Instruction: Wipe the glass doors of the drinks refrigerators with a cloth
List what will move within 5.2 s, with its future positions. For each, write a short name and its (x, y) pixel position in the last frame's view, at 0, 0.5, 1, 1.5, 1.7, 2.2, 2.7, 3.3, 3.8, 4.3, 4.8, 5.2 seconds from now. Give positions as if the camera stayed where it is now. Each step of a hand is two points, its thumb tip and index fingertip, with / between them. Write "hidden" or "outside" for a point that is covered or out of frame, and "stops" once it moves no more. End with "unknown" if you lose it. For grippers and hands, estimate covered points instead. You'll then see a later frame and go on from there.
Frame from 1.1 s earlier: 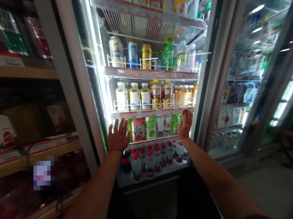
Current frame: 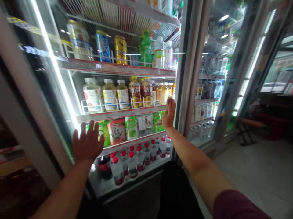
small white wiping cloth: (169, 102) (159, 104) (145, 113) (141, 124) (145, 109) (140, 118) (129, 131) (138, 114) (142, 113) (143, 121) (157, 111) (128, 96)
left hand: (104, 134)/(98, 124) (113, 144)/(110, 134) (114, 146)/(113, 135) stops
right hand: (168, 111)/(170, 102) (160, 110)/(160, 100) (150, 118)/(144, 111) (148, 126)/(139, 122) (149, 120)/(143, 113) (145, 124)/(137, 119) (139, 132)/(129, 129) (144, 123)/(136, 116) (147, 123)/(139, 116) (150, 125)/(143, 119) (159, 116)/(155, 109) (135, 105)/(127, 96)

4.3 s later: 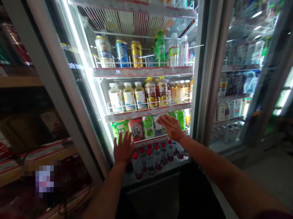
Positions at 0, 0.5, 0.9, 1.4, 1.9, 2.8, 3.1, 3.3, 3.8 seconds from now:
small white wiping cloth: (160, 120) (173, 110) (144, 96) (133, 104) (196, 114) (140, 141) (147, 158) (141, 138) (183, 86)
right hand: (166, 124)/(160, 118) (176, 115)/(171, 107) (151, 104)/(144, 96) (143, 108)/(133, 106) (193, 118)/(196, 110) (150, 148)/(141, 144) (155, 161)/(147, 165) (152, 141)/(141, 143) (182, 94)/(183, 82)

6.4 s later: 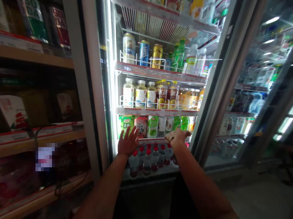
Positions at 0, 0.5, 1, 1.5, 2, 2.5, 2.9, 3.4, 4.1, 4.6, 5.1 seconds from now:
small white wiping cloth: hidden hidden (197, 85) (170, 90) (154, 116) (149, 127) (148, 138) (147, 151) (151, 161) (151, 164) (147, 157)

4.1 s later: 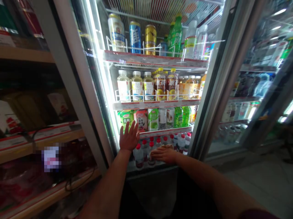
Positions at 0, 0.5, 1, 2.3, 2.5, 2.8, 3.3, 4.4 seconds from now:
small white wiping cloth: (154, 153) (155, 155) (150, 149) (142, 114) (142, 104) (146, 85) (178, 55) (204, 91)
right hand: (160, 160)/(152, 160) (158, 162)/(153, 163) (154, 158)/(150, 161) (153, 116)/(143, 119) (154, 106)/(143, 107) (159, 91)/(146, 88) (177, 70)/(178, 54) (196, 98)/(205, 92)

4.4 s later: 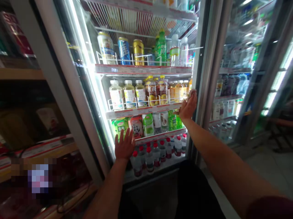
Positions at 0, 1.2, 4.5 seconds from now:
small white wiping cloth: (192, 94) (193, 124) (166, 156)
right hand: (185, 101)/(192, 94) (187, 129)/(192, 122) (169, 150)/(171, 155)

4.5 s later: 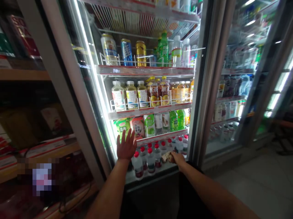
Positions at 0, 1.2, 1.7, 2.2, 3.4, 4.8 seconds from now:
small white wiping cloth: (167, 157) (177, 101) (175, 77) hidden (159, 95) (155, 138)
left hand: (135, 139)/(135, 131) (135, 139)/(135, 131) (135, 139)/(135, 131) (135, 139)/(134, 131) (127, 131)/(127, 122) unknown
right hand: (171, 151)/(172, 156) (178, 96)/(180, 101) (178, 68)/(180, 69) unknown

